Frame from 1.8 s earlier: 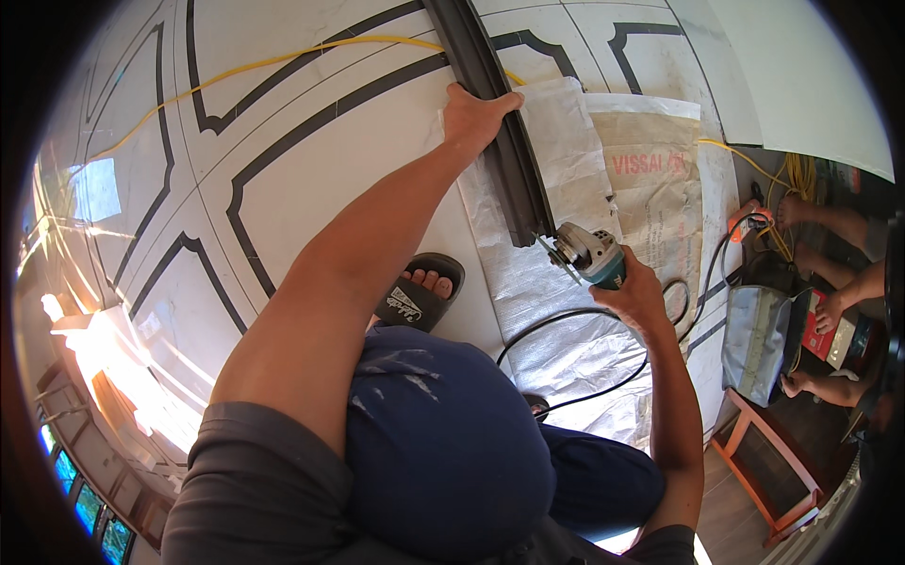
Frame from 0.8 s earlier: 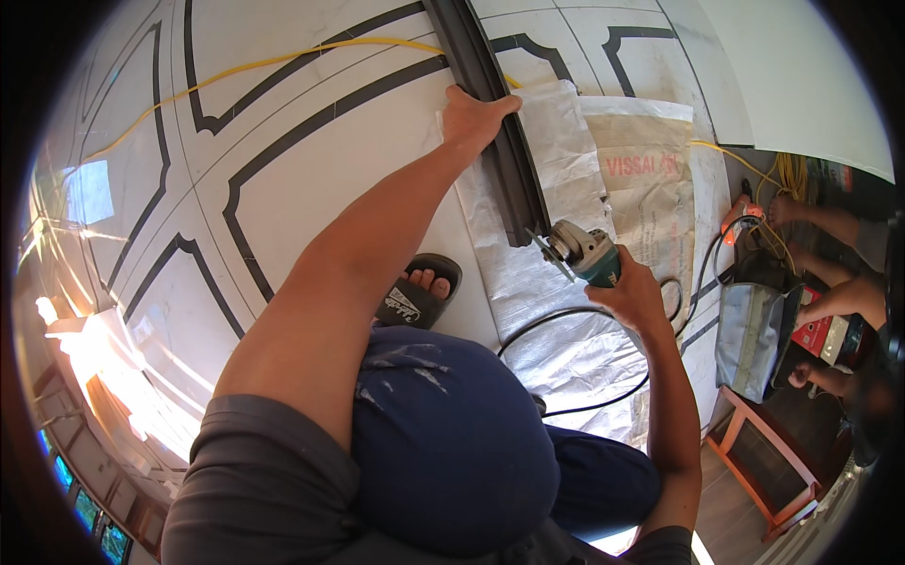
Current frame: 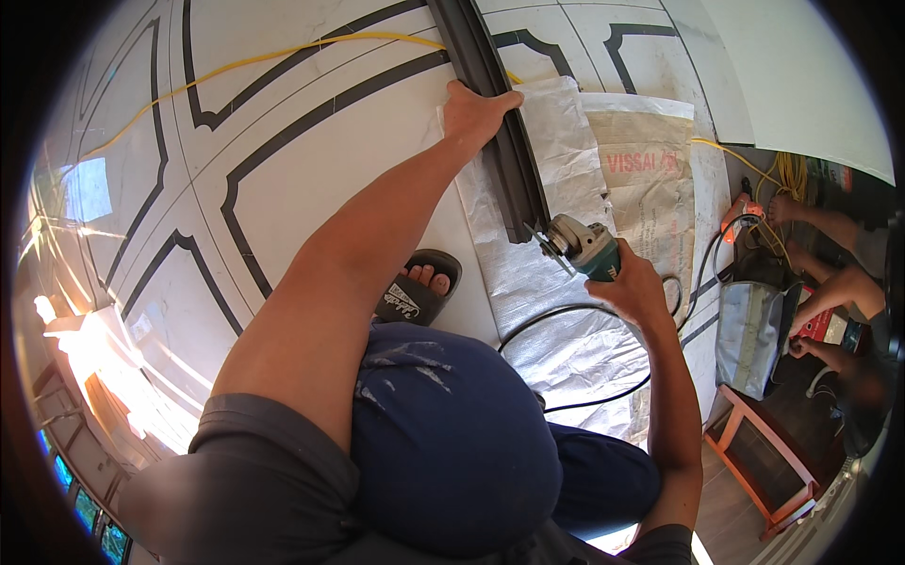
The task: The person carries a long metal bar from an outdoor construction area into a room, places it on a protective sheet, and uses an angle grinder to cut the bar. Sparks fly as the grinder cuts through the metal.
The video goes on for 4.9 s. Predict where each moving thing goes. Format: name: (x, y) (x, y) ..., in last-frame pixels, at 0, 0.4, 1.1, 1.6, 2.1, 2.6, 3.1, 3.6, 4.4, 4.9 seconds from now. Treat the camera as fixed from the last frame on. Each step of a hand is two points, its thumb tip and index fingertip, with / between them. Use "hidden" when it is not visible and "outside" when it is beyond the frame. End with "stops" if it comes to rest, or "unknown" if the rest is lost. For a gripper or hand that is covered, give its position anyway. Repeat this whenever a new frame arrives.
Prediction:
long dark metal bar: (485, 81) (485, 81) (469, 67) (489, 58) (493, 57) (471, 70) (485, 80) (486, 78) (487, 86) (489, 86)
teal angle grinder: (594, 256) (594, 257) (638, 329) (626, 350) (628, 351) (615, 342) (598, 328) (588, 308) (599, 295) (604, 287)
left hand: (519, 101)/(465, 95) (519, 101)/(464, 95) (501, 88)/(485, 82) (508, 51)/(513, 64) (489, 24)/(518, 59) (473, 62)/(494, 87) (487, 84)/(511, 111) (492, 91)/(508, 107) (492, 94)/(511, 116) (500, 96)/(513, 114)
right hand: (592, 286)/(608, 253) (592, 286)/(608, 253) (614, 344)/(625, 320) (615, 359)/(612, 344) (616, 361)/(611, 345) (600, 355)/(605, 344) (582, 345)/(603, 324) (573, 333)/(598, 307) (587, 320)/(608, 287) (596, 314)/(613, 279)

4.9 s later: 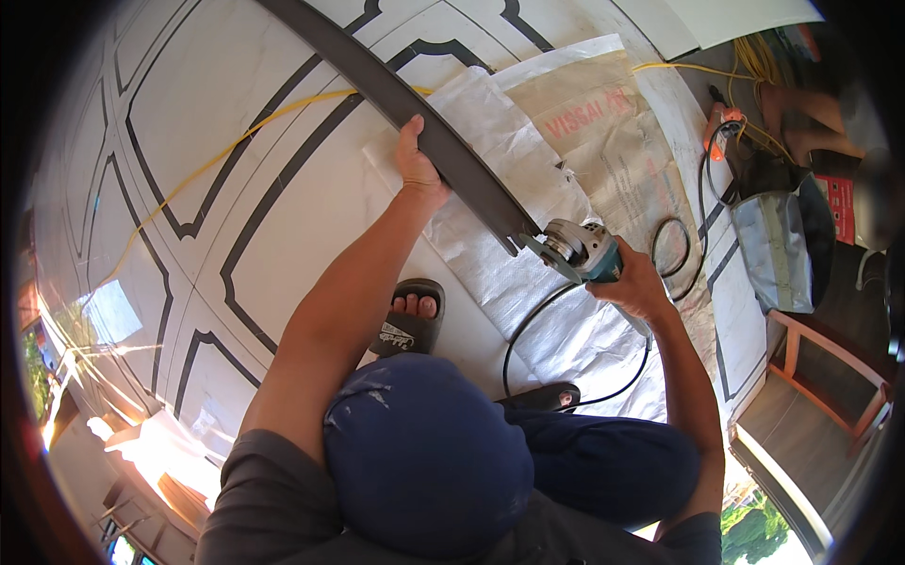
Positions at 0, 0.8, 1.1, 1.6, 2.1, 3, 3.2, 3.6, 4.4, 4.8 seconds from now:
long dark metal bar: (404, 109) (410, 105) (410, 103) (410, 104) (410, 103) (439, 93) (455, 96) stops
teal angle grinder: (594, 257) (598, 242) (599, 241) (599, 240) (597, 238) (623, 289) (624, 300) (611, 294) (612, 287) (612, 285)
left hand: (416, 114)/(440, 124) (424, 113)/(444, 121) (425, 112)/(443, 118) (426, 112)/(443, 117) (427, 112)/(444, 116) (469, 105)/(475, 110) (489, 116)/(496, 119) (485, 119)/(494, 122) (489, 120)/(493, 124) (493, 121)/(495, 123)
right hand: (593, 289)/(602, 245) (602, 278)/(608, 231) (606, 277)/(613, 234) (606, 275)/(613, 232) (604, 274)/(613, 231) (600, 306)/(622, 283) (602, 311)/(628, 293) (591, 306)/(621, 287) (591, 297)/(620, 279) (591, 295)/(618, 279)

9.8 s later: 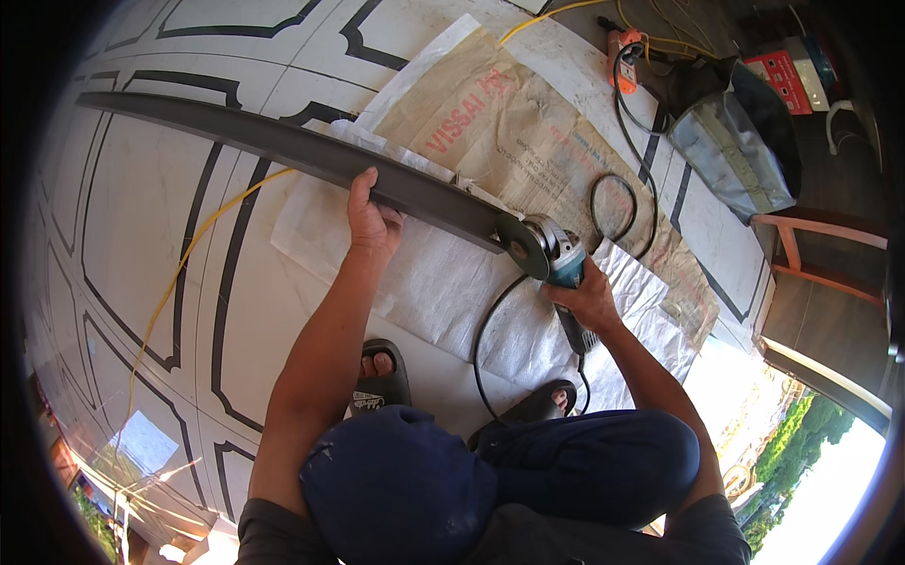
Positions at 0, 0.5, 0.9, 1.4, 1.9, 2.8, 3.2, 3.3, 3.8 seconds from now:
long dark metal bar: (331, 160) (332, 159) (327, 160) (326, 159) (326, 161) (311, 183) stops
left hand: (371, 166)/(381, 165) (370, 167)/(381, 166) (368, 169)/(378, 167) (366, 170)/(377, 167) (364, 171)/(378, 170) (345, 199)/(361, 191) (351, 196)/(361, 190) stops

